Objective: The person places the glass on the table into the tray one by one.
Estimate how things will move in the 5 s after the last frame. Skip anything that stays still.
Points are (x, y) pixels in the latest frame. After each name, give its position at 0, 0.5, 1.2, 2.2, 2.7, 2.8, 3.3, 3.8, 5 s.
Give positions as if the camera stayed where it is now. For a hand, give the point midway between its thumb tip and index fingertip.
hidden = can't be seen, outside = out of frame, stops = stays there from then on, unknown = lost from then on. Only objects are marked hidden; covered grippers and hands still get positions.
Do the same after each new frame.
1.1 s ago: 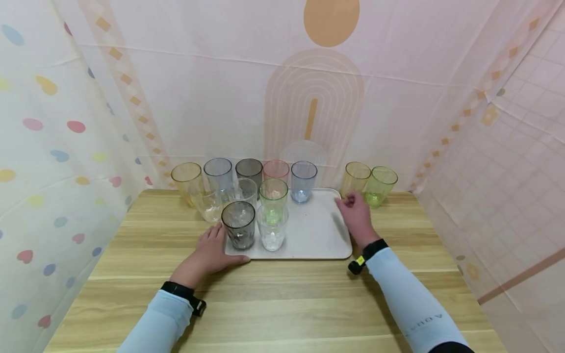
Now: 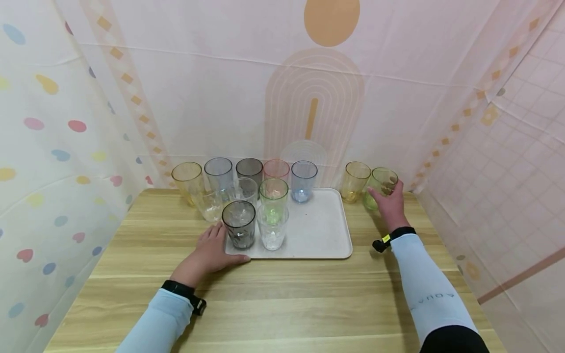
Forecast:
green glass: (380, 187) (376, 199) (320, 203) (305, 202) stops
yellow glass: (355, 181) (355, 181) (355, 181) (355, 181) (355, 181) (355, 181) (356, 181) (356, 182) (326, 221)
right hand: (366, 182) (361, 192) (305, 197) (291, 197) (314, 195) (329, 192) (346, 175) (344, 175) (313, 214)

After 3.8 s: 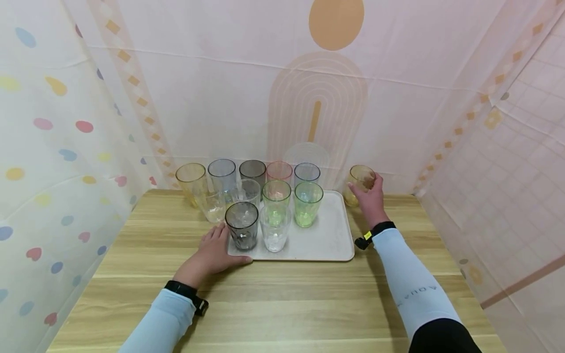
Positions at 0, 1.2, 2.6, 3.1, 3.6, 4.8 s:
yellow glass: (358, 184) (329, 223) (306, 228) stops
clear glass: (211, 201) (211, 201) (211, 201) (211, 201) (211, 201) (204, 215)
left hand: (227, 239) (228, 239) (227, 239) (227, 239) (222, 238) (191, 206)
right hand: (347, 177) (315, 216) (293, 222) (294, 223) (318, 230) (324, 249)

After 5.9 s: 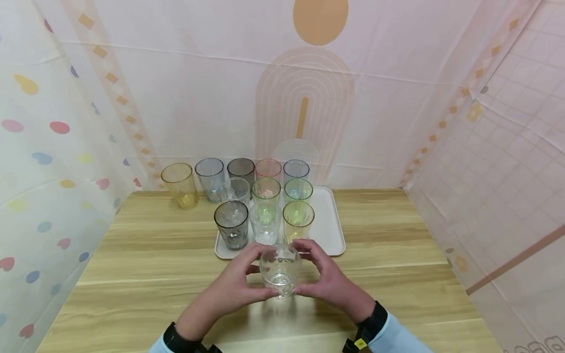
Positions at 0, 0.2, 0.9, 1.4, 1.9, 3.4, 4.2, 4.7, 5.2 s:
clear glass: (280, 270) (286, 272) (310, 261) (332, 244) (333, 196) (322, 183) stops
left hand: (267, 269) (271, 271) (235, 262) (203, 253) (205, 251) (203, 253) (201, 249) (181, 229) (164, 183)
right hand: (279, 263) (273, 267) (297, 257) (320, 236) (321, 185) (313, 174) (331, 236) (333, 248) (335, 247)

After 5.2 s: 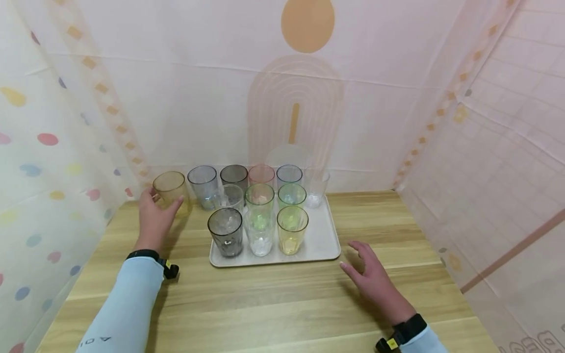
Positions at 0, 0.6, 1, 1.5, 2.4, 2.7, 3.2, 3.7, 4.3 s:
yellow glass: (172, 193) (172, 201) (175, 233) (240, 263) (284, 269) (290, 267) (315, 262) (325, 255) (327, 210)
left hand: (157, 191) (158, 195) (161, 227) (227, 261) (270, 267) (252, 265) (200, 267) (193, 263) (192, 264)
right hand: (330, 251) (331, 253) (326, 254) (300, 260) (273, 264) (280, 262) (307, 256) (317, 247) (316, 203)

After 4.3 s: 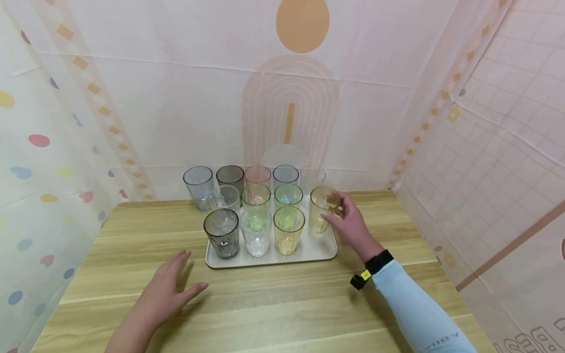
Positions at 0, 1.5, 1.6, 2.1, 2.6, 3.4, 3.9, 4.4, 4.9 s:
blue glass: (200, 187) (200, 187) (200, 187) (200, 187) (200, 187) (200, 189) (173, 217) (204, 259) (272, 269)
left hand: (188, 266) (187, 263) (186, 263) (168, 224) (179, 189) (183, 182) (155, 210) (188, 255) (256, 265)
right hand: (313, 203) (309, 196) (313, 198) (324, 231) (318, 252) (316, 255) (319, 255) (311, 257) (280, 266)

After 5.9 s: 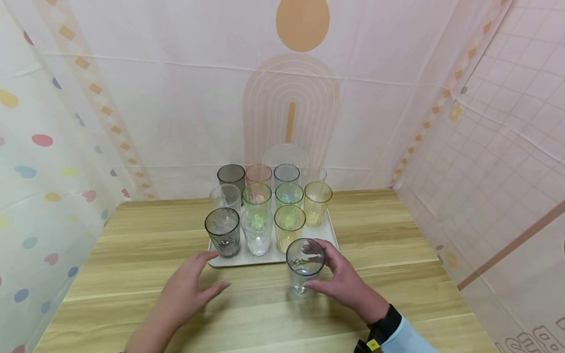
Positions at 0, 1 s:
blue glass: (304, 266) (326, 227)
left hand: (213, 265) (189, 255)
right hand: (292, 261) (315, 221)

